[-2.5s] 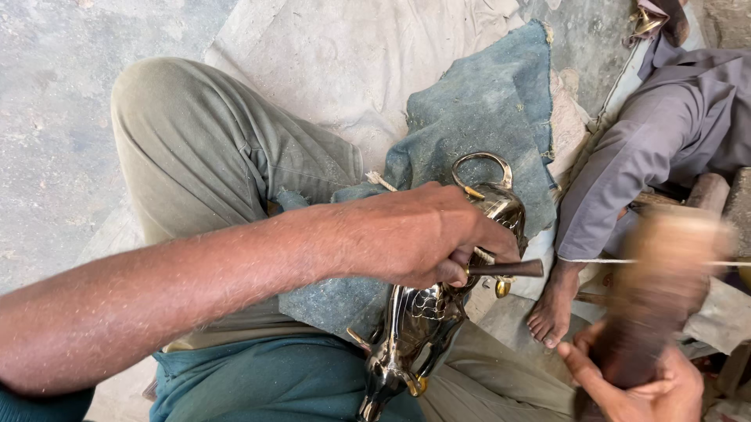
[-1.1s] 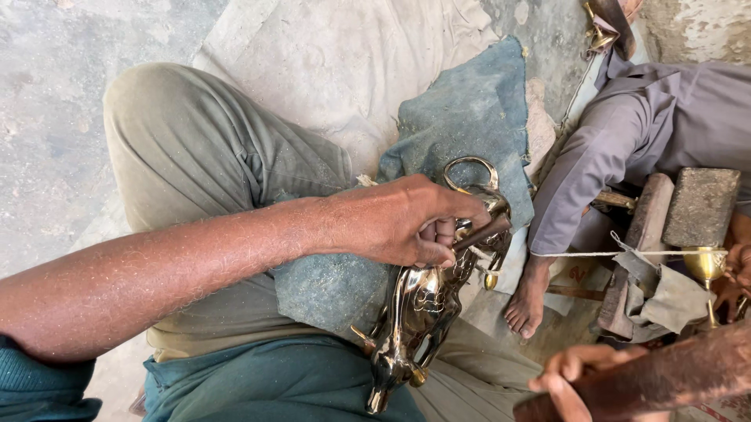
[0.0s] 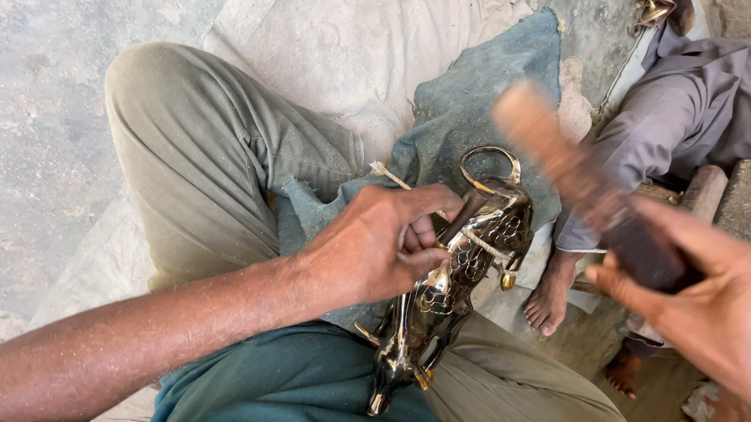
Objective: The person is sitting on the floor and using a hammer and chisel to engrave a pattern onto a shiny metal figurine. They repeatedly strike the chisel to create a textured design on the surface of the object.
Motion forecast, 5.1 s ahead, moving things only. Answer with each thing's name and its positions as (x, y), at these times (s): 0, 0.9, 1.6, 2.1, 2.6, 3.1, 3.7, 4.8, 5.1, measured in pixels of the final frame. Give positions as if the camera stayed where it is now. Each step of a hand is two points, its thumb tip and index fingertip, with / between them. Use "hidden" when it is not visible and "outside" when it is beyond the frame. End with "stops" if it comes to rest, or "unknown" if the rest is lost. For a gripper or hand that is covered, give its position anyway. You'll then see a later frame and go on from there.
dark steel chisel: (460, 220) (493, 245) (496, 308) (470, 332) (492, 276) (486, 307) (503, 178) (601, 192) (602, 190)
wooden mallet stick: (593, 193) (667, 276) (672, 385) outside outside outside (503, 398) outside (705, 232)
left hand: (441, 256)/(458, 214) (460, 278)/(500, 233) (457, 323)/(516, 309) (436, 326)/(500, 340) (455, 297)/(515, 281) (447, 303)/(498, 314) (488, 218)/(515, 180) (603, 224)/(587, 202) (600, 221)/(606, 171)
right hand: (600, 274)/(614, 213) (588, 335)/(600, 296) (557, 370)/(574, 364) (562, 384)/(575, 380) (617, 418)/outside (546, 406)/(550, 409) (463, 380)/(483, 383) (649, 334)/(678, 313) (735, 298)/outside

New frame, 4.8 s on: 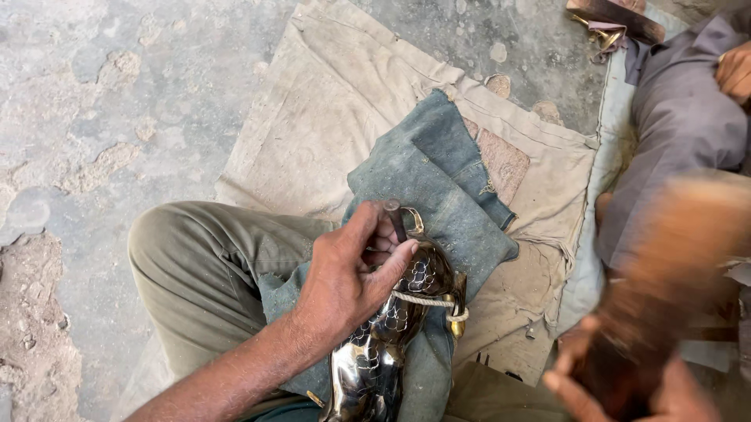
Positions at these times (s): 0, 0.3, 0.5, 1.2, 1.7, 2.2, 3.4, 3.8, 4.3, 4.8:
dark steel chisel: (398, 224) (401, 223) (409, 229) (394, 221) (410, 218) (428, 216) (489, 266) (479, 289) (440, 211) (438, 216)
wooden mallet stick: (657, 293) (549, 234) (521, 227) (556, 174) (452, 214) (526, 213) (591, 351) outside (593, 338) (595, 228)
left hand: (411, 249)/(390, 235) (412, 248)/(397, 207) (416, 250)/(402, 222) (413, 240)/(390, 221) (416, 242)/(395, 232) (428, 239)/(426, 203) (458, 242)/(483, 250) (478, 262)/(463, 273) (434, 239)/(434, 218) (432, 244)/(434, 208)
right hand: (567, 356)/(583, 324) (613, 295)/(621, 229) (587, 281)/(588, 209) (577, 266)/(581, 203) (551, 245)/(534, 178) (580, 248)/(587, 200) (524, 394)/(551, 390) (462, 394)/(490, 394) (510, 397)/(531, 382) (599, 305)/(606, 261)

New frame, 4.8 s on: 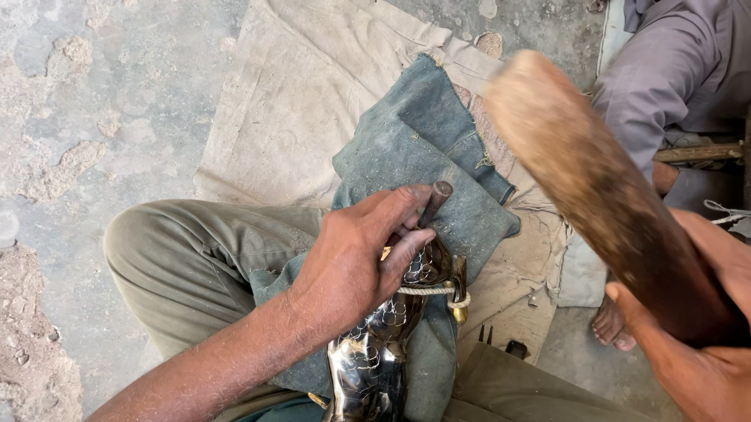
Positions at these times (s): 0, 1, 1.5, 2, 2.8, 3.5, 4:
dark steel chisel: (432, 207) (413, 204) (418, 199) (435, 196) (482, 239) (472, 284) (344, 193)
wooden mallet stick: (610, 205) (699, 157) (577, 156) (566, 162) (579, 288) (614, 392) (487, 409)
left hand: (427, 239)/(427, 198) (422, 234)/(409, 196) (427, 232)/(413, 190) (433, 230)/(427, 192) (449, 244)/(492, 217) (462, 261)/(471, 271) (337, 216)/(370, 175)
right hand: (617, 290)/(624, 243) (617, 266)/(619, 217) (615, 244)/(615, 202) (608, 235)/(613, 201) (563, 344)/(597, 312) (514, 366)/(529, 374) (482, 383)/(500, 371)

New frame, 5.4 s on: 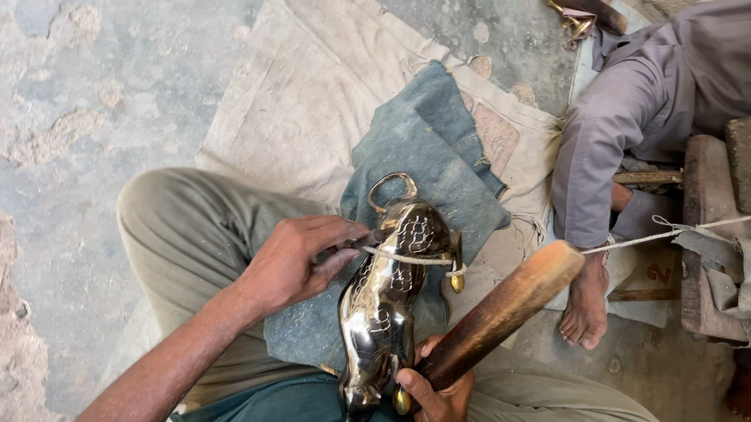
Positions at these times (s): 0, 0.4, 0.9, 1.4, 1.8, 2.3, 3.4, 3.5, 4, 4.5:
dark steel chisel: (361, 240) (422, 162) (489, 159) (499, 156) (504, 166) (512, 196) (507, 214) (508, 215) (499, 222) (519, 236)
wooden mallet stick: (493, 319) (509, 313) (624, 321) (603, 139) (550, 195) (574, 267) (529, 317) (541, 323) (491, 321) (547, 323)
left hand: (356, 256)/(367, 229) (426, 201)/(432, 180) (484, 188)/(481, 162) (494, 184)/(494, 155) (488, 190)/(498, 165) (491, 193)/(522, 186) (477, 219)/(524, 217) (477, 216)/(520, 216) (477, 219)/(514, 220) (493, 243)/(516, 234)
right hand: (406, 370)/(427, 350) (433, 364)/(451, 346) (537, 328)/(563, 314) (578, 226)/(593, 206) (558, 261)/(566, 238) (531, 308)/(547, 298) (456, 329)/(481, 321) (462, 330)/(487, 323) (451, 343)/(473, 334) (464, 340)/(479, 337)

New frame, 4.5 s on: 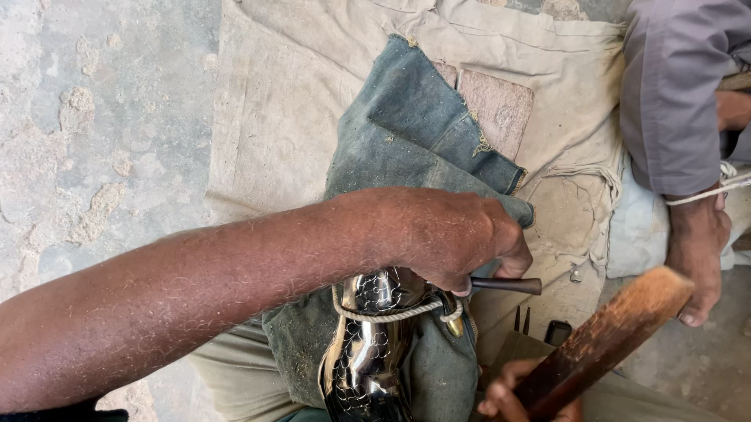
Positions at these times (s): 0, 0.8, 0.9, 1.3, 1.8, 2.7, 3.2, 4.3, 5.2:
dark steel chisel: (502, 285) (495, 240) (474, 226) (342, 238) (335, 276) (332, 283) (326, 372) (541, 218) (546, 273)
wooden mallet stick: (598, 346) (534, 332) (532, 334) (499, 384) (433, 420) outside (493, 419) (685, 382) (579, 342)
shiny metal bull figurine: (372, 335) (372, 335) (372, 335) (374, 353) (376, 370) (382, 370) (397, 339) (393, 317) (393, 317)
left hand: (466, 301)/(499, 280) (455, 246)/(479, 241) (431, 235)/(451, 228) (334, 254)/(322, 249) (349, 281)/(352, 278) (327, 321)/(333, 298) (328, 389)/(327, 364) (503, 244)/(532, 225) (515, 252)/(527, 260)
right hand: (489, 373)/(509, 366) (478, 373)/(503, 349) (477, 375)/(501, 352) outside/(464, 414) outside outside outside (538, 400)/(577, 362) (501, 362)/(531, 351)

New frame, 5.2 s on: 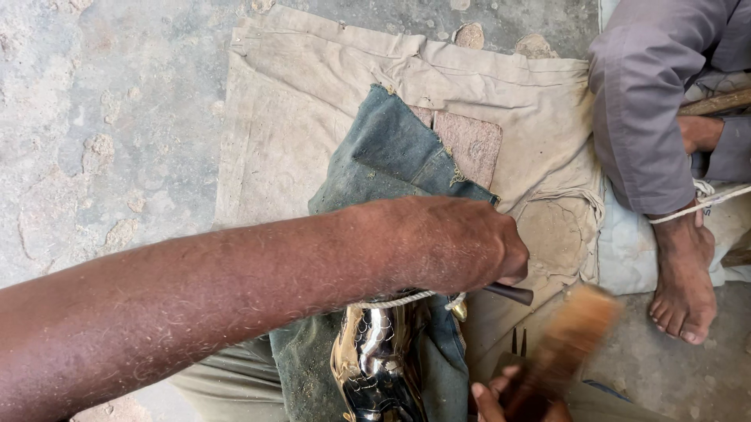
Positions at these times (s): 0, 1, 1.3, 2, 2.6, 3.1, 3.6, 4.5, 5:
dark steel chisel: (502, 291) (463, 299) (452, 294) (430, 295) (458, 256) (454, 265) (444, 227) (396, 199) (427, 203)
wooden mallet stick: (557, 358) (554, 356) (622, 389) (601, 406) (543, 339) (550, 349) (638, 284) (548, 114) (603, 140)
left hand: (475, 273)/(486, 280) (448, 277)/(477, 284) (424, 283)/(469, 284) (401, 271)/(433, 290) (420, 267)/(482, 250) (411, 269)/(475, 262) (409, 236)/(465, 199) (399, 233)/(389, 196) (410, 221)/(426, 199)
right hand: (485, 380)/(514, 368) (493, 380)/(518, 371) (514, 364)/(534, 364) (508, 373)/(522, 384) (477, 378)/(508, 356) (484, 383)/(502, 373) (549, 355)/(565, 325) (564, 202)/(570, 123) (593, 240)/(603, 205)

